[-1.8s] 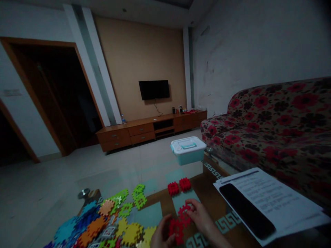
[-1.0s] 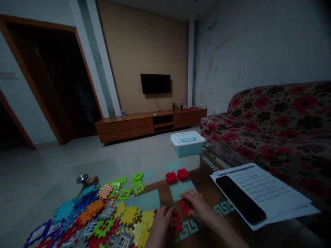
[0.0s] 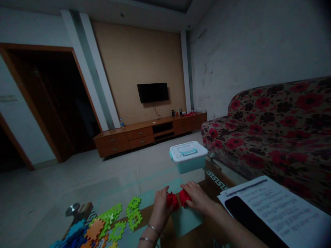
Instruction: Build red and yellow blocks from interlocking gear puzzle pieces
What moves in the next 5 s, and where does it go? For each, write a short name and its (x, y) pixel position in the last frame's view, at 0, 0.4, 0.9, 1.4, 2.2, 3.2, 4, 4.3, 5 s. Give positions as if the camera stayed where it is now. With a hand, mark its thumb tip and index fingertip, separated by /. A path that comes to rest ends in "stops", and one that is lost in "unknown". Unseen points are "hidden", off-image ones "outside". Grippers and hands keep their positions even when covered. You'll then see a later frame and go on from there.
red gear piece: hidden hidden hidden hidden outside outside outside outside (193, 247)
left hand: (170, 207)/(170, 188) (173, 209)/(172, 190) outside/(142, 224) outside outside outside outside outside unknown
right hand: (189, 202)/(180, 187) (187, 200)/(178, 188) (176, 221)/(165, 211) outside outside outside/(188, 238) outside/(190, 241) outside/(191, 239) (200, 244)/(188, 237)

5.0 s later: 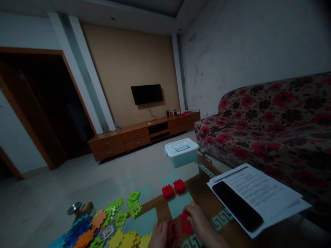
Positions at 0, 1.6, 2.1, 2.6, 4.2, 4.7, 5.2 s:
red gear piece: (186, 223) (179, 184) (179, 187) stops
right hand: (192, 221)/(183, 217) (174, 171)/(177, 174) (172, 178)/(174, 177) outside outside outside outside

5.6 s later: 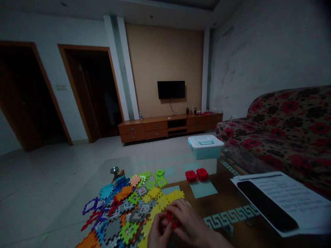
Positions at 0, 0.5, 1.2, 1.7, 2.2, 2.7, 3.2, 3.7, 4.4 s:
red gear piece: (171, 218) (190, 175) stops
yellow gear piece: hidden (175, 199) (168, 204) (196, 212) (207, 211) (213, 208) (220, 199) (215, 195) (219, 186)
yellow gear piece: hidden hidden hidden hidden (198, 213) (201, 213) (201, 213) (201, 213) (197, 192)
yellow gear piece: hidden hidden hidden (169, 204) (176, 208) (169, 202) stops
right hand: (179, 231)/(166, 213) (184, 173)/(184, 168) (175, 218)/(169, 201) (203, 229)/(191, 204) (210, 223)/(196, 205) (213, 218)/(199, 199) (206, 226)/(197, 203) (218, 204)/(210, 194) (201, 200)/(195, 196)

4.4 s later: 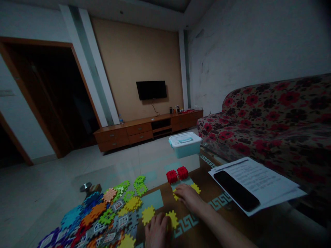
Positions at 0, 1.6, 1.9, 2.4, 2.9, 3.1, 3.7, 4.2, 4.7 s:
yellow gear piece: (172, 220) (180, 196) (190, 185) (190, 185) (187, 185) (186, 186) (185, 190) (189, 188) (189, 188)
yellow gear piece: hidden (156, 238) (158, 234) (162, 225) (181, 187) (181, 189) (180, 189) (178, 194) (178, 194)
yellow gear piece: (148, 215) (148, 215) (148, 215) (148, 215) (148, 215) (148, 215) (148, 215) (147, 218) (146, 221)
left hand: (161, 235)/(170, 220) outside/(160, 229) (149, 243)/(159, 222) (156, 237)/(162, 211) (177, 197)/(180, 183) (179, 198)/(182, 186) (180, 199)/(182, 188) (148, 206)/(151, 193) (131, 212)/(136, 202)
right hand: (181, 202)/(175, 200) (186, 206)/(178, 194) (195, 190)/(188, 180) (197, 191)/(187, 178) (193, 190)/(183, 180) (193, 189)/(184, 183) (193, 193)/(183, 186) (180, 197)/(170, 192) (151, 229)/(147, 221)

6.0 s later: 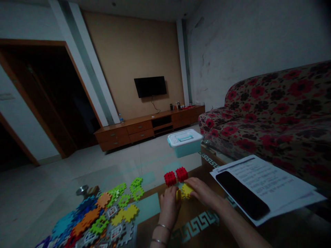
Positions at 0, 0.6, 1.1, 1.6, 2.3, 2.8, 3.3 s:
yellow gear piece: (130, 212) (125, 218) (122, 208) (122, 208) (151, 215) (153, 208) (176, 191)
yellow gear piece: hidden hidden hidden hidden outside (185, 194) (187, 188)
gray window gear piece: (117, 232) (117, 232) hidden hidden outside (158, 247) hidden
left hand: (176, 203)/(179, 192) (146, 209)/(148, 196) (128, 206)/(126, 196) (123, 199)/(123, 197) (149, 224)/(154, 207) (147, 219)/(152, 202) (175, 198)/(175, 189)
right hand: (193, 195)/(183, 183) (180, 199)/(170, 193) outside outside outside/(164, 244) (193, 205)/(179, 187) (193, 190)/(183, 182)

